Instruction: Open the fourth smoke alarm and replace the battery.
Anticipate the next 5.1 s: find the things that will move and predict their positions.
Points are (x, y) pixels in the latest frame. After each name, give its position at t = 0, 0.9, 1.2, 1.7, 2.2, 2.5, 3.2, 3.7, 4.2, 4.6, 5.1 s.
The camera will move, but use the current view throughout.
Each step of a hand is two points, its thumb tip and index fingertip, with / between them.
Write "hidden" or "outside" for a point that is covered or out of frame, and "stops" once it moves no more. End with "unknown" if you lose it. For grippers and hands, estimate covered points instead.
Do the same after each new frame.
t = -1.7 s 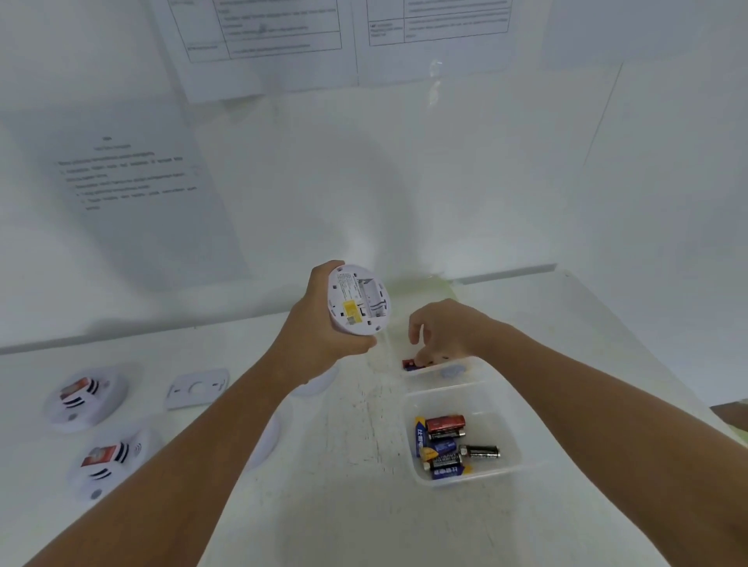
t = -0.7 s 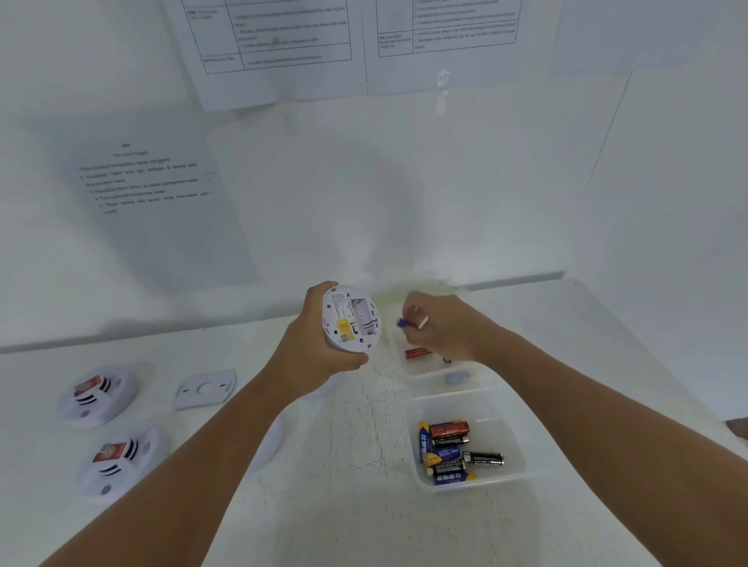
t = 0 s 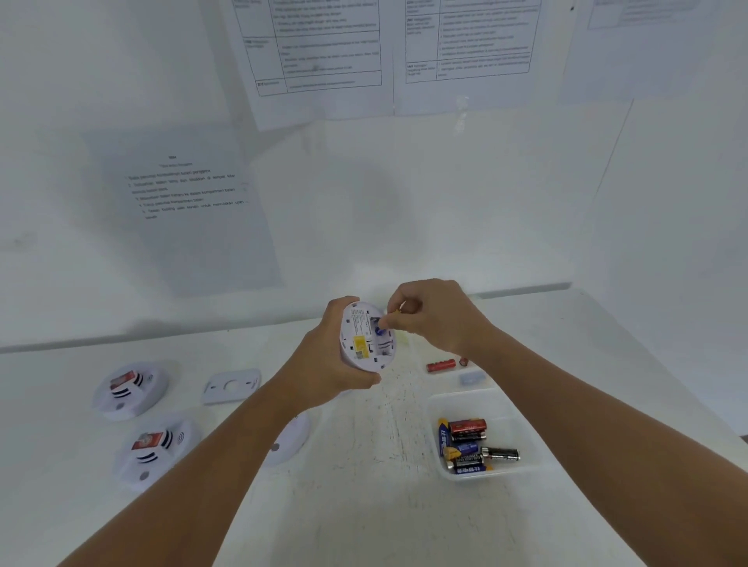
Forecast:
white round smoke alarm: (367, 337) (362, 311) (379, 312) (397, 301) (399, 309) (397, 313) (355, 327) (310, 339) (291, 355) (261, 368) (159, 359)
blue and yellow battery: (380, 326) (380, 309) (394, 311) (412, 301) (413, 307) (411, 312) (368, 322) (341, 334) (311, 348) (281, 359) (179, 351)
blue and yellow battery: hidden hidden hidden hidden (463, 367) (459, 366) (379, 320) (326, 330) (304, 354) (274, 365) (170, 356)
left hand: (381, 379)/(365, 303) (382, 353)/(361, 284) (392, 352)/(375, 285) (412, 341)/(390, 275) (415, 350)/(392, 283) (414, 354)/(389, 286) (376, 364)/(346, 299) (335, 378)/(301, 309) (308, 402)/(288, 322) (279, 419)/(256, 335) (182, 402)/(147, 329)
right hand: (380, 322)/(393, 318) (390, 314)/(379, 293) (405, 313)/(393, 295) (469, 365)/(477, 356) (468, 362)/(464, 358) (462, 358)/(456, 365) (378, 323)/(369, 311) (324, 343)/(318, 343) (311, 386)/(317, 318) (277, 392)/(290, 311) (219, 349)/(234, 327)

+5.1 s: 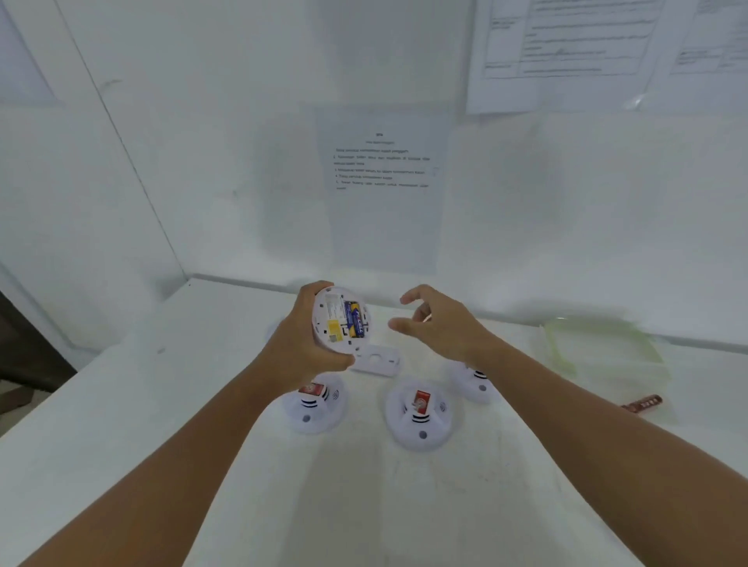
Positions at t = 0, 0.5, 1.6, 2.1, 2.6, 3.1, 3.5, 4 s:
white round smoke alarm: (341, 320) (313, 328) (349, 337) (363, 335) (361, 328) (384, 319) (381, 316) (381, 335)
white oblong cover plate: (376, 361) (365, 357) (360, 338) (372, 337) (371, 327) hidden hidden hidden
blue and yellow battery: (358, 318) (329, 326) hidden hidden hidden hidden hidden hidden
blue and yellow battery: (349, 320) (322, 328) hidden hidden hidden hidden hidden hidden
left hand: (353, 365)/(336, 291) (318, 371)/(312, 300) (358, 383)/(363, 307) (373, 385)/(376, 307) (381, 374)/(366, 291) (365, 326)/(357, 275) (360, 314)/(367, 290) (361, 331)/(370, 305)
right hand: (389, 325)/(400, 307) (373, 373)/(384, 357) (356, 358)/(350, 311) (368, 363)/(364, 309) (371, 342)/(369, 298) (397, 307)/(396, 283) (384, 336)/(398, 293) (381, 357)/(392, 309)

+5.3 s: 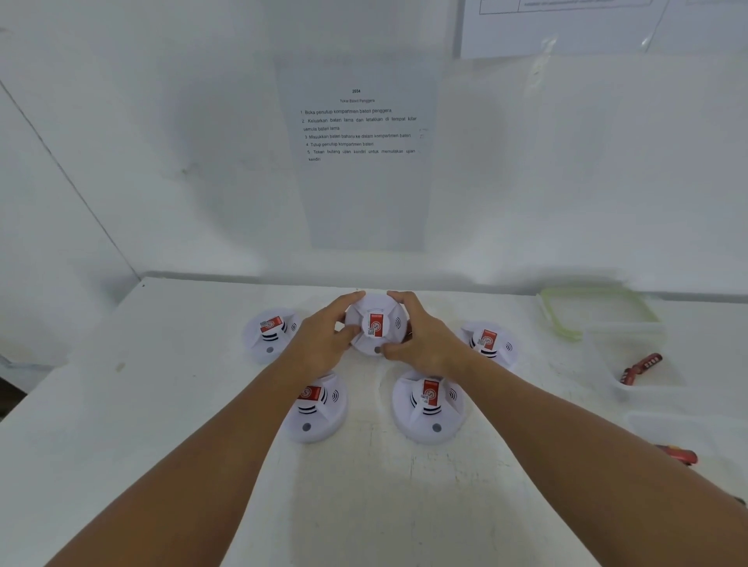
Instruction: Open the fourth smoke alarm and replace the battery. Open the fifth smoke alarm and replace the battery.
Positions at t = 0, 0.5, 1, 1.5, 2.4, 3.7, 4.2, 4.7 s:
left hand: (357, 326)/(359, 293) (358, 325)/(359, 293) (357, 325)/(358, 291) (357, 325)/(358, 292) (358, 326)/(357, 292) (355, 331)/(351, 309) (368, 311)/(367, 296) (494, 387)/(495, 319)
right hand: (380, 350)/(388, 297) (384, 345)/(390, 293) (383, 346)/(389, 293) (384, 345)/(390, 293) (384, 346)/(390, 293) (376, 343)/(386, 332) (429, 307)/(435, 294) (523, 317)/(514, 325)

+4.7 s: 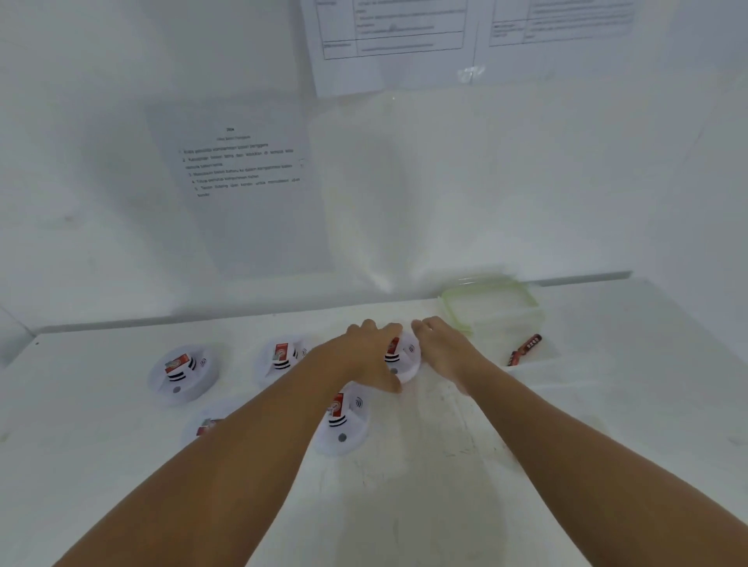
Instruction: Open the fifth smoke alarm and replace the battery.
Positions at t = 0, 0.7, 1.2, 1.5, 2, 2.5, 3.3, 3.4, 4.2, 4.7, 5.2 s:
white round smoke alarm: (399, 355) (378, 313) (365, 317) (362, 318) (343, 322) (321, 324) (375, 322) (395, 328) (487, 359) (482, 367) (460, 360)
white oblong cover plate: hidden (384, 311) (376, 315) (374, 315) (371, 307) (390, 365) (421, 373) stops
red battery with white lettering: hidden hidden hidden hidden hidden (338, 321) (394, 313) (412, 317) (543, 397) (540, 436) (540, 436)
dark blue and red battery: hidden hidden hidden hidden hidden (329, 322) (386, 318) (403, 323) (487, 353) (485, 362) (470, 358)
left hand: (399, 389)/(399, 325) (400, 355)/(370, 274) (379, 363)/(364, 284) (372, 364)/(368, 282) (353, 368)/(350, 287) (326, 370)/(317, 289) (391, 370)/(371, 285) (413, 376)/(389, 290) (506, 412)/(481, 323) (503, 423)/(489, 328) (470, 421)/(470, 330)
right hand: (417, 320)/(416, 328) (386, 303)/(380, 290) (369, 337)/(364, 289) (369, 338)/(362, 287) (369, 338)/(370, 284) (384, 353)/(385, 320) (394, 314)/(391, 300) (414, 317)/(412, 302) (539, 378)/(539, 371) (509, 380)/(494, 354) (495, 385)/(479, 361)

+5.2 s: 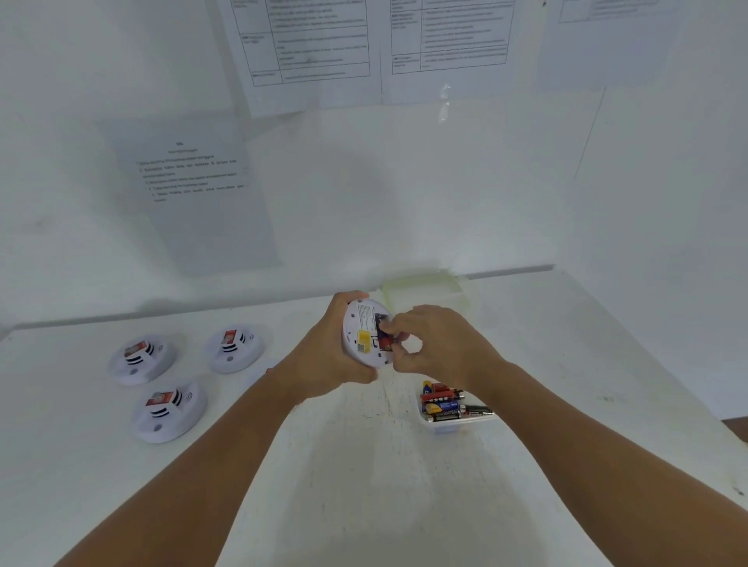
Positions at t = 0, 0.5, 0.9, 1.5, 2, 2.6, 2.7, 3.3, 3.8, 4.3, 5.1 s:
white round smoke alarm: (367, 332) (376, 324) (388, 306) (390, 292) (387, 294) (370, 296) (366, 295) (360, 290) (366, 289) (369, 289) (341, 297)
dark blue and red battery: (382, 333) (406, 329) (428, 387) stops
red battery: hidden hidden hidden (447, 327) (431, 286) (384, 287) (380, 292) (374, 287) (379, 284) (382, 285) (351, 284)
red battery: (435, 338) (435, 338) (435, 338) (435, 338) (435, 338) (435, 338) (435, 338) (435, 338) (435, 338) (421, 317) (357, 289)
left hand: (373, 382)/(373, 307) (385, 370)/(374, 296) (399, 350)/(382, 276) (400, 331)/(386, 262) (398, 332)/(383, 266) (383, 332)/(366, 267) (381, 333)/(363, 267) (374, 328)/(356, 264) (378, 326)/(361, 261) (380, 324)/(362, 260) (361, 332)/(335, 269)
right hand: (392, 350)/(382, 333) (402, 337)/(400, 317) (438, 338)/(438, 331) (455, 327)/(442, 323) (434, 293)/(428, 293) (385, 278)/(383, 272) (379, 281)/(377, 276) (380, 290)/(369, 278) (435, 326)/(423, 322) (427, 325)/(420, 319) (353, 295)/(358, 288)

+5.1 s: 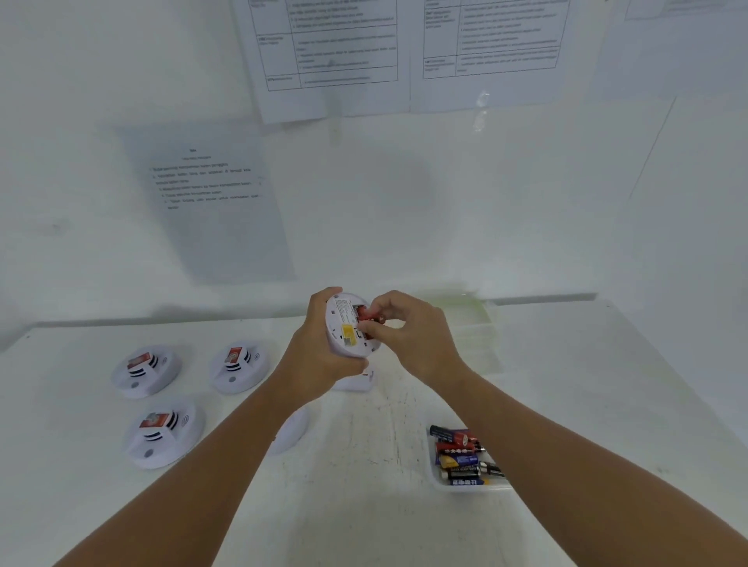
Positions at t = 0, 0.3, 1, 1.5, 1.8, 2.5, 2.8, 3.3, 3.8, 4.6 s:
white round smoke alarm: (352, 325) (321, 321) (307, 333) (294, 335) (277, 342) (273, 343) (278, 348) (273, 348) (270, 339) (303, 337)
white oblong cover plate: (354, 380) (354, 380) (354, 380) (354, 380) (342, 375) (311, 330) (296, 343) (289, 345) (292, 335) hidden
red battery: (362, 312) (336, 308) (327, 327) (312, 329) (294, 338) (290, 351) hidden hidden hidden hidden
red battery: (369, 318) (333, 322) (321, 329) (308, 333) (287, 341) (283, 346) hidden hidden hidden hidden
left hand: (371, 366)/(347, 293) (341, 362)/(316, 290) (313, 382)/(310, 299) (304, 383)/(293, 303) (287, 387)/(272, 310) (280, 392)/(271, 312) (284, 392)/(282, 314) (281, 394)/(278, 314) (294, 379)/(263, 288) (280, 332)/(286, 308)
right hand: (365, 325)/(371, 317) (340, 334)/(329, 320) (321, 352)/(349, 299) (312, 336)/(340, 311) (335, 376)/(339, 345) (306, 359)/(299, 311) (285, 370)/(271, 324) (272, 369)/(267, 321) (270, 335)/(279, 298) (308, 352)/(318, 305)

